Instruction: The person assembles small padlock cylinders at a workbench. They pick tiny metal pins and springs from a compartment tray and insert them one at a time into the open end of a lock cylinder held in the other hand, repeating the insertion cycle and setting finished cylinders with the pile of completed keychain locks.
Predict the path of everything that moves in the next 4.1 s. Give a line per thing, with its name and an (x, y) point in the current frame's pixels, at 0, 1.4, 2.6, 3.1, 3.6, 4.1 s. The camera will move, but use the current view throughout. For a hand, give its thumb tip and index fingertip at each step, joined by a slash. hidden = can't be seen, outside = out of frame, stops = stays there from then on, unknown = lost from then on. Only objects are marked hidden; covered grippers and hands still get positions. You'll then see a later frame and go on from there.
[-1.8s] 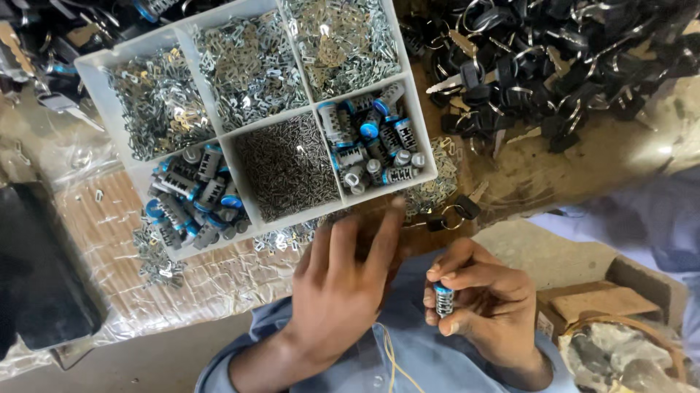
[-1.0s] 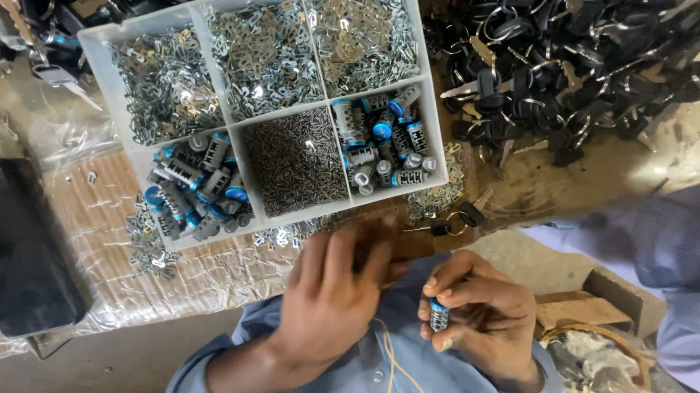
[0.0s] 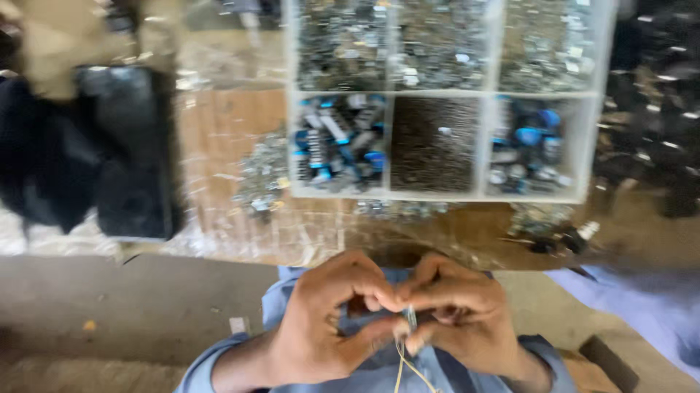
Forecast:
gray lock cylinder with blue cap: (409, 316) (429, 294) (453, 312) (441, 310) (412, 302) (381, 299)
left hand: (404, 328)/(398, 299) (332, 252)/(336, 254) (398, 268)/(405, 231) (368, 284)/(377, 276) (386, 320)/(409, 309) (300, 267)/(276, 233)
right hand: (405, 342)/(399, 298) (425, 314)/(434, 276) (445, 336)/(458, 293) (436, 333)/(446, 292) (407, 312)/(414, 275) (384, 319)/(380, 282)

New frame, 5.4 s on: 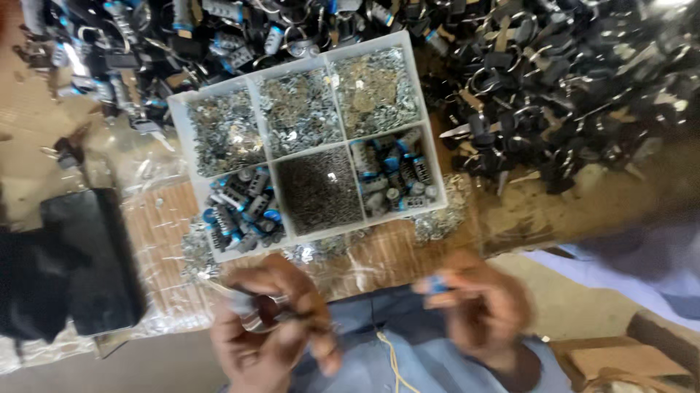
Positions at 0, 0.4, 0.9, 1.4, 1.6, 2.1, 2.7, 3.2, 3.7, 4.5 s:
gray lock cylinder with blue cap: (436, 286) (342, 354) hidden hidden hidden hidden hidden hidden hidden hidden
gray lock cylinder with blue cap: hidden hidden (403, 142) (356, 161) (348, 162) (347, 179) (339, 182) (352, 157) (350, 167) (342, 179)
pair of black-headed keys on a ring: (262, 310) (307, 370) hidden hidden hidden hidden hidden hidden hidden hidden
left hand: (299, 317)/(278, 287) (330, 355)/(323, 336) (304, 190)/(305, 186) (306, 192)/(295, 177) (325, 190)/(313, 178) (330, 192)/(303, 185) (329, 190)/(298, 182) (320, 172)/(310, 167) (328, 182)/(320, 171) (331, 185)/(320, 172)
right hand: (451, 292)/(453, 276) (347, 363)/(350, 348) (417, 147)/(406, 125) (364, 164)/(352, 141) (359, 181)/(349, 141) (356, 195)/(345, 163) (343, 182)/(329, 161) (354, 177)/(350, 128) (353, 184)/(351, 145) (346, 184)/(341, 161)

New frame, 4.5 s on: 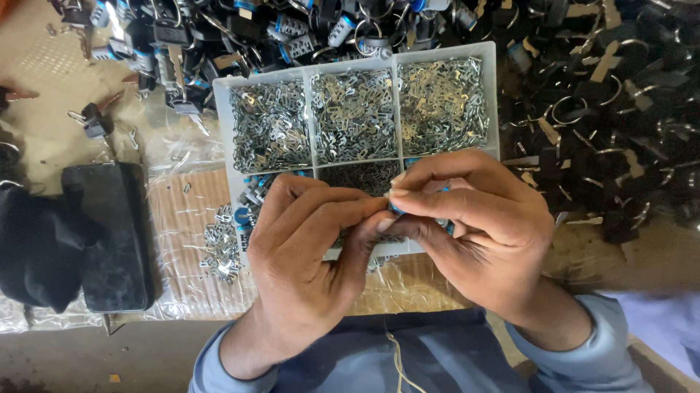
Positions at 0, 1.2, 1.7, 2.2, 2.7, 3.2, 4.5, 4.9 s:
gray lock cylinder with blue cap: (396, 209) (400, 204) (400, 199) (399, 215) (411, 186) (404, 205) (407, 196) (407, 194)
left hand: (384, 214)/(375, 199) (385, 212)/(376, 198) (376, 216)/(370, 204) (380, 219)/(363, 213) (368, 210)/(371, 192) (374, 203)/(352, 195) (373, 199)/(365, 188) (378, 203)/(373, 190)
right hand: (397, 212)/(400, 190) (399, 220)/(409, 187) (402, 211)/(412, 176) (391, 235)/(413, 205) (408, 207)/(425, 160) (402, 220)/(417, 188) (407, 210)/(415, 176) (404, 207)/(413, 170)

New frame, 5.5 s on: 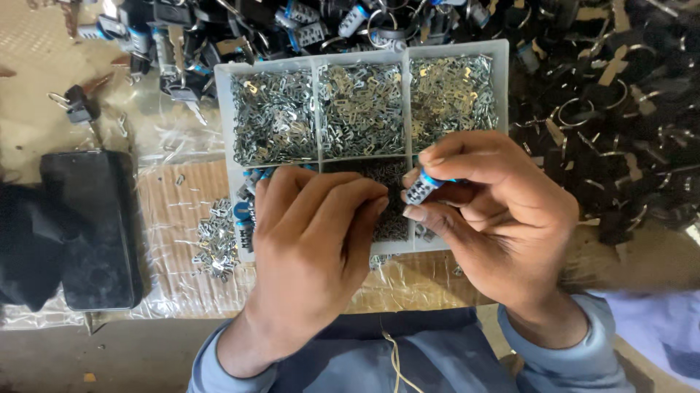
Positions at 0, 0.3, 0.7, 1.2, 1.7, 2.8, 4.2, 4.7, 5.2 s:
gray lock cylinder with blue cap: (422, 188) (419, 197) (392, 233) (531, 319) (471, 329) (564, 262) (558, 262) (518, 357) (463, 358)
pair of black-headed keys on a ring: hidden hidden hidden hidden hidden (529, 291) (511, 288) (516, 283) (516, 283)
left hand: (380, 198)/(376, 187) (389, 219)/(382, 206) (396, 242)/(376, 227) (636, 158)/(692, 116) (610, 200)/(639, 154) (478, 313)/(502, 298) (454, 304)/(479, 284) (366, 327)/(386, 307) (410, 313)/(432, 279)
right hand: (420, 205)/(436, 164) (418, 213)/(430, 177) (399, 228)/(405, 211) (520, 337)/(549, 311) (461, 345)/(479, 324) (547, 275)/(588, 259) (549, 269)/(597, 243) (499, 380)/(530, 347) (454, 389)/(476, 351)

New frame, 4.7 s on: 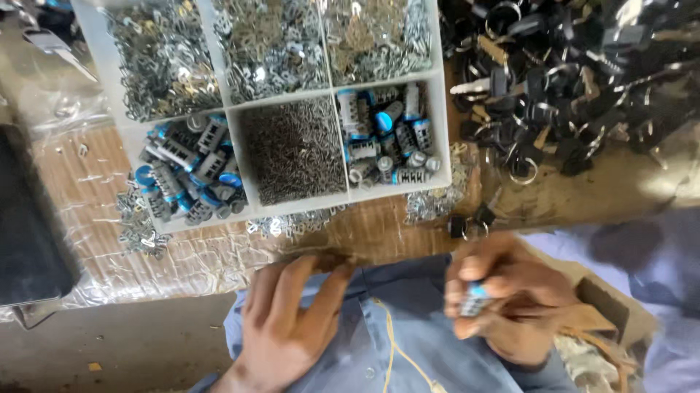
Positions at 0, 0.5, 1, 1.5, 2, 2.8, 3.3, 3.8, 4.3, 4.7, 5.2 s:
gray lock cylinder with blue cap: (474, 300) (424, 308) (401, 289) (383, 309) (414, 298) (374, 296) (324, 296) (307, 309) (322, 305) (338, 300) (349, 300)
left hand: (326, 288)/(342, 265) (365, 269)/(384, 230) (312, 272)/(315, 265) (372, 324)/(380, 310) (358, 284)/(374, 262) (352, 302)/(348, 295) (288, 306)/(265, 302) (277, 323)/(263, 294) (243, 286)/(200, 250) (221, 290)/(203, 290) (222, 287)/(179, 268)
right hand: (457, 324)/(483, 288) (417, 338)/(436, 299) (395, 315)/(408, 275) (390, 340)/(386, 298) (410, 321)/(419, 282) (372, 319)/(375, 283) (327, 320)/(323, 278) (316, 332)/(305, 291) (327, 326)/(315, 289) (339, 324)/(333, 283) (350, 322)/(347, 282)

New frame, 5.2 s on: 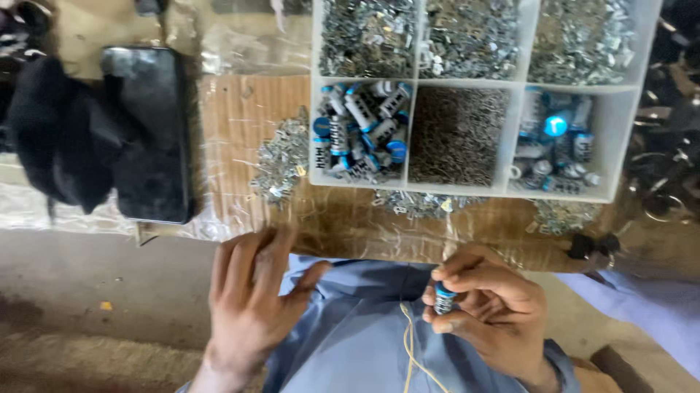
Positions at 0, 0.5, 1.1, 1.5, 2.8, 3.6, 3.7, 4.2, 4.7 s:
gray lock cylinder with blue cap: (444, 298) (447, 292) (444, 301) (429, 306) (478, 309) (519, 332) (513, 329) (449, 316) (485, 314)
left hand: (319, 255)/(289, 226) (357, 276)/(368, 261) (431, 301)/(442, 301) (419, 325)/(431, 300) (408, 278)/(421, 275) (478, 272)/(499, 245) (475, 285)/(497, 273) (431, 323)/(456, 324) (423, 285)/(429, 276)
right hand: (438, 320)/(448, 280) (441, 315)/(458, 272) (442, 320)/(448, 286) (431, 325)/(429, 290) (471, 332)/(484, 295) (508, 350)/(528, 319) (499, 346)/(519, 314) (449, 332)/(451, 292) (486, 335)/(492, 295)

